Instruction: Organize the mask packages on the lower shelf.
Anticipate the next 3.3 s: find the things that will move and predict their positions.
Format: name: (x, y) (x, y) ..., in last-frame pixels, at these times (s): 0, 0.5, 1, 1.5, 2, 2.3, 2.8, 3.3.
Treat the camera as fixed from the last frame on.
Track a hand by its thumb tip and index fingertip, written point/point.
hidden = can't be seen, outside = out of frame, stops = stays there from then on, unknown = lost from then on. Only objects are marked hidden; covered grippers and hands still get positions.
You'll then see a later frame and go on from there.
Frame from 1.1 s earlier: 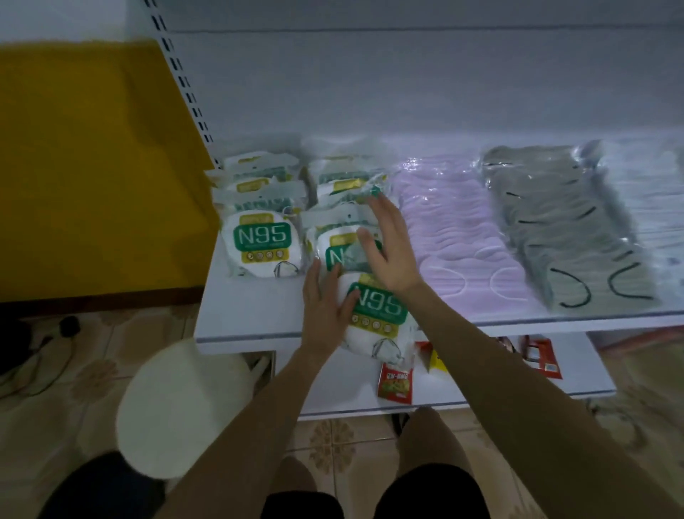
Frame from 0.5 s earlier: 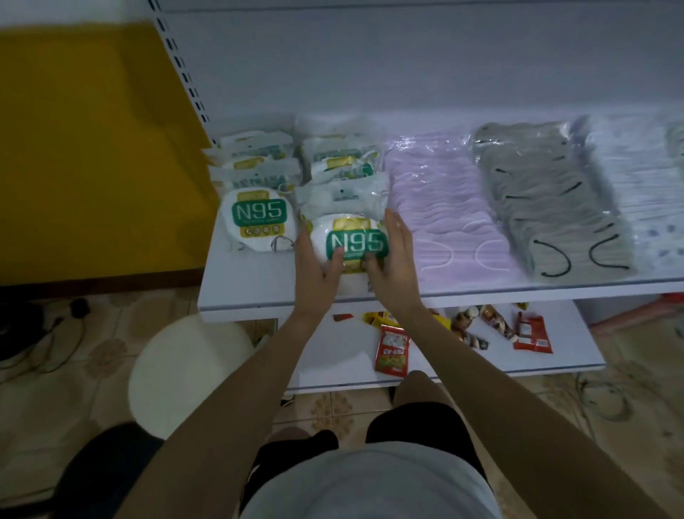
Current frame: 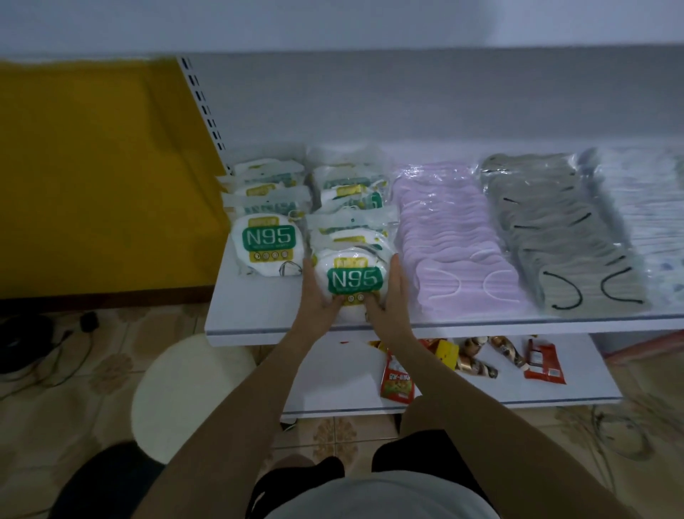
left hand: (360, 285)/(314, 250) (355, 262)/(327, 234) (349, 269)/(325, 248) (341, 239)/(316, 219) (337, 230)/(328, 226) (336, 199)/(326, 188) (341, 184)/(334, 180) (350, 228)/(327, 209)
right hand: (366, 290)/(393, 258) (375, 234)/(379, 217) (356, 202)/(348, 200) (374, 187)/(366, 195) (383, 175)/(372, 191) (389, 175)/(372, 183) (391, 168)/(381, 172) (363, 228)/(371, 202)

